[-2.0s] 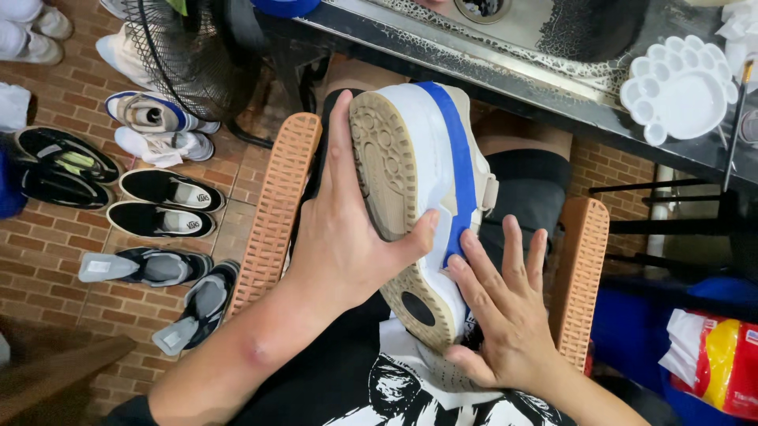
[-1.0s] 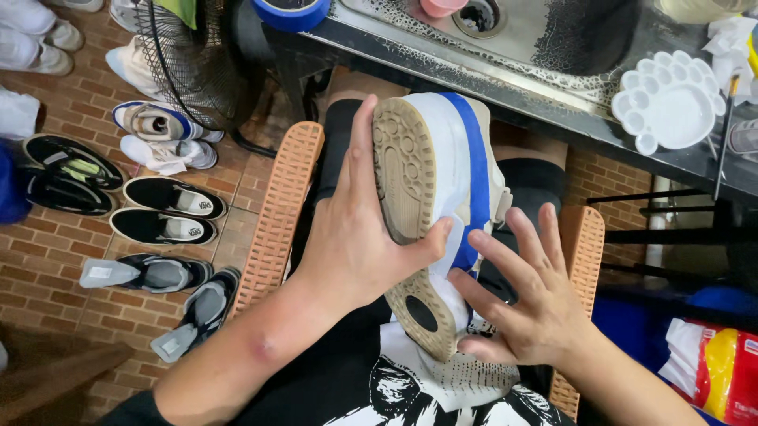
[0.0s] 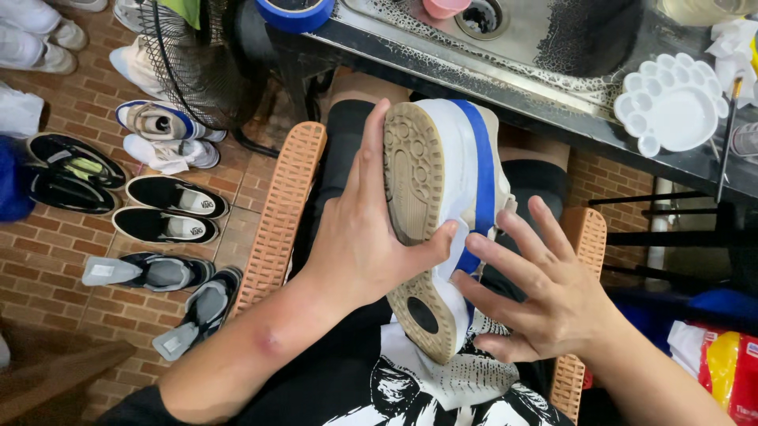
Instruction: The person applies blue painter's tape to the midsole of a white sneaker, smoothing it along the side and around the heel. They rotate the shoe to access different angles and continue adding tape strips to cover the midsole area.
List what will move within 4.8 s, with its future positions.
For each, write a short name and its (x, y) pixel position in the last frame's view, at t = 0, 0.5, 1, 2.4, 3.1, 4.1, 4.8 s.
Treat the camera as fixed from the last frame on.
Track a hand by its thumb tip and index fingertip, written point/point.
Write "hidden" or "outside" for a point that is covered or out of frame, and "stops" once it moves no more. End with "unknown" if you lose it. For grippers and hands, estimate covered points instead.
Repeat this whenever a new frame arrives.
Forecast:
white sneaker with blue tape: (444, 215) (447, 212) (446, 210) (444, 218) (444, 217) (415, 194) (409, 165)
left hand: (455, 227)/(379, 106) (455, 227)/(376, 102) (448, 227)/(370, 100) (453, 235)/(375, 110) (451, 231)/(371, 108) (404, 182)/(327, 88) (406, 189)/(299, 101)
right hand: (483, 350)/(458, 283) (501, 340)/(458, 277) (523, 318)/(480, 242) (486, 354)/(459, 283) (473, 338)/(455, 281) (600, 340)/(593, 254) (503, 253)/(526, 192)

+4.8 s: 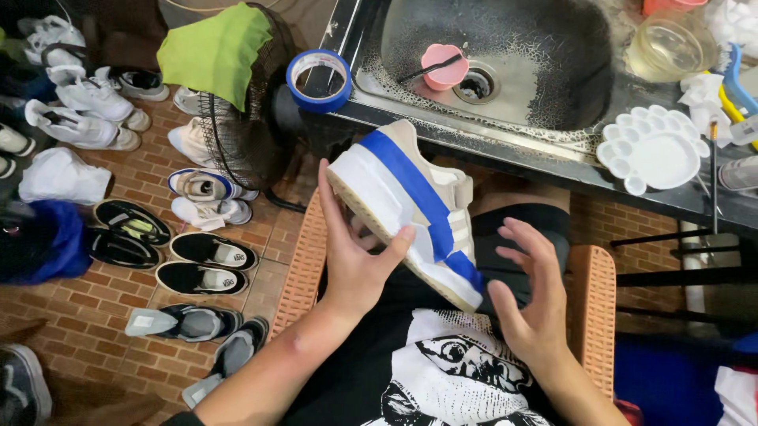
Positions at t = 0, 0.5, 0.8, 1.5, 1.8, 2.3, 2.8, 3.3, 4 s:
white sneaker with blue tape: (411, 211) (413, 222) (410, 222) (413, 223) (418, 226) (415, 210) (397, 216) (391, 219) (378, 214)
roll of blue painter's tape: (320, 80) (320, 80) (320, 80) (320, 80) (320, 80) (320, 80) (320, 80) (320, 80) (401, 194)
left hand: (409, 229)/(324, 166) (424, 235)/(337, 165) (420, 235)/(334, 167) (438, 243)/(333, 177) (441, 251)/(352, 176) (434, 246)/(337, 166) (389, 237)/(349, 173) (317, 175)/(305, 147) (406, 243)/(398, 218)
right hand: (494, 280)/(510, 229) (442, 269)/(447, 265) (465, 259)/(464, 266) (438, 269)/(445, 266) (463, 274)/(461, 268) (455, 260)/(449, 221) (383, 283)/(425, 223) (389, 285)/(431, 217) (465, 253)/(472, 227)

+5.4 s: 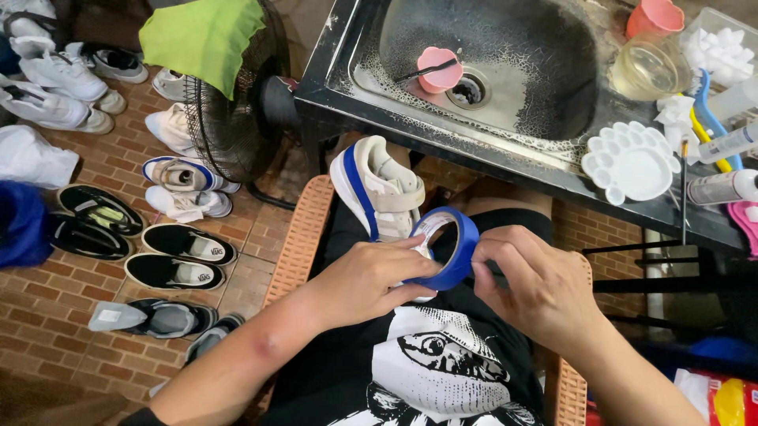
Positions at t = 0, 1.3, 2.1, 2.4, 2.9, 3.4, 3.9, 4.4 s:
white sneaker with blue tape: (385, 207) (385, 207) (385, 207) (385, 207) (385, 207) (385, 207) (385, 207) (405, 232)
roll of blue painter's tape: (442, 248) (433, 260) (398, 236) (390, 239) (391, 248) (324, 102) (306, 59) (315, 71)
small piece of blue tape: hidden (468, 244) (454, 258) (447, 263) (449, 286) (451, 309) (457, 306) (481, 297)
left hand: (434, 295)/(441, 280) (446, 260)/(456, 243) (448, 267)/(441, 249) (439, 264)/(437, 248) (435, 257)/(429, 264) (375, 110)/(332, 44) (327, 72)/(350, 12) (387, 151)/(393, 143)
right hand: (479, 258)/(479, 256) (486, 249)/(491, 242) (457, 266)/(456, 259) (454, 270)/(452, 265) (448, 278)/(448, 276) (457, 309)/(453, 304) (460, 303)/(462, 302) (479, 298)/(491, 294)

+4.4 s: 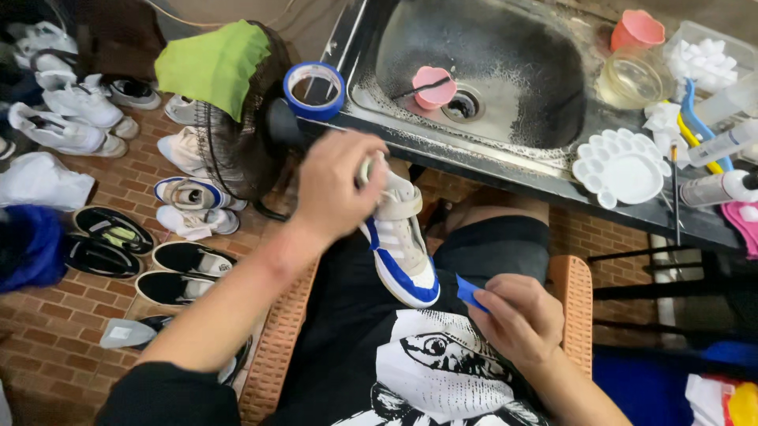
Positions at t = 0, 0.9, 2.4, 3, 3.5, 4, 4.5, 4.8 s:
white sneaker with blue tape: (397, 234) (384, 225) (384, 225) (386, 235) (383, 227) (373, 219) (352, 220) (362, 221)
small piece of blue tape: (470, 293) (434, 261) (447, 260) (469, 270) (456, 262) (410, 239) (401, 237) (408, 239)
left hand: (379, 160)/(385, 153) (442, 263)/(438, 255) (384, 234)/(374, 185) (363, 213)/(357, 170) (370, 209)/(342, 173) (378, 222)/(388, 206) (372, 228)/(368, 233) (380, 280)/(386, 239)
right hand: (469, 295)/(479, 289) (443, 303)/(459, 249) (446, 262)/(449, 256) (466, 274)/(471, 266) (458, 262)/(454, 255) (410, 239)/(404, 232) (401, 238)/(400, 232) (406, 237)/(408, 232)

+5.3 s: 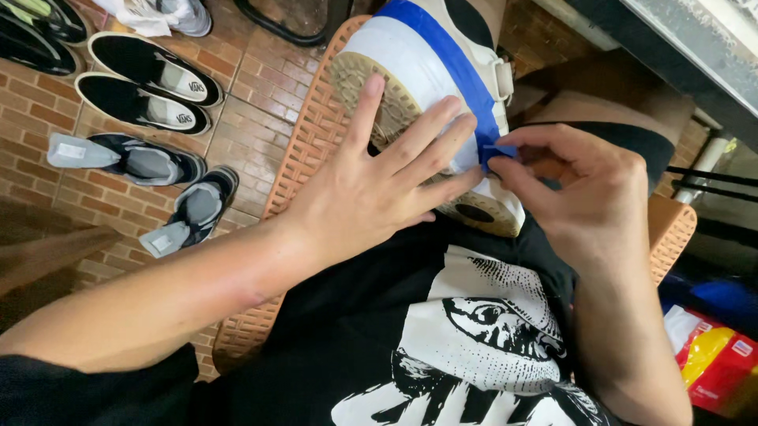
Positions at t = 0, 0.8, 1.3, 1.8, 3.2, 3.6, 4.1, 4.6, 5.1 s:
white sneaker with blue tape: (438, 106) (425, 113) stops
small piece of blue tape: (497, 154) (482, 160) (481, 160) (480, 161) (485, 156) (483, 157) (481, 157) (486, 157) (480, 167)
left hand: (436, 209)/(488, 162) (415, 173)/(478, 165) (413, 171)/(479, 168) (410, 168)/(480, 167) (421, 191)/(457, 165) (416, 191)/(455, 164) (417, 191)/(454, 162) (422, 198)/(477, 167) (426, 186)/(472, 136)
right hand: (490, 163)/(499, 142) (486, 149)/(490, 148) (481, 149)/(488, 146) (478, 152)/(485, 149) (477, 161)/(488, 144) (478, 173)/(487, 135) (470, 177)/(487, 137) (474, 174)/(490, 143) (488, 159)/(488, 154)

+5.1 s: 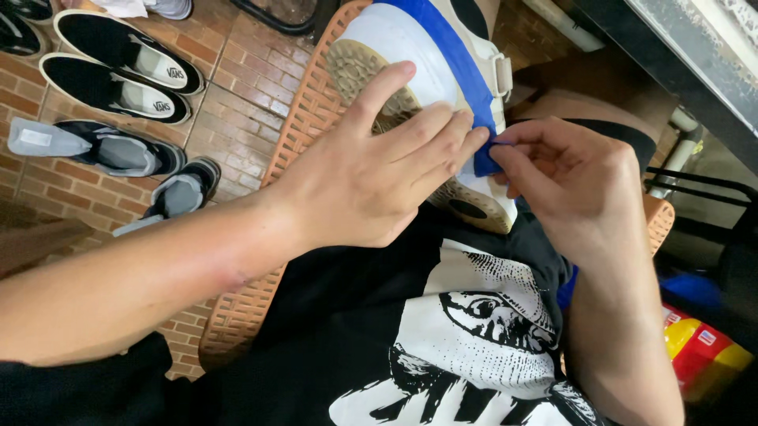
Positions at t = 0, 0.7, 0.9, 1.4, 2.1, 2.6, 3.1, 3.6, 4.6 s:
small piece of blue tape: (487, 157) (487, 153) (486, 152) (489, 148) (491, 148) (508, 179) (522, 138) (507, 146) (489, 146)
left hand: (432, 176)/(481, 126) (436, 164)/(460, 125) (433, 167)/(458, 128) (438, 175)/(473, 136) (438, 171)/(477, 128) (448, 158)/(477, 125) (425, 177)/(476, 147) (407, 179)/(489, 161) (421, 182)/(485, 159)
right hand: (493, 150)/(493, 145) (486, 146)/(493, 136) (485, 144)/(492, 138) (485, 146)/(495, 138) (483, 173)/(496, 128) (518, 175)/(521, 160) (520, 145)/(531, 120) (499, 143)/(504, 138) (483, 138)/(491, 136)

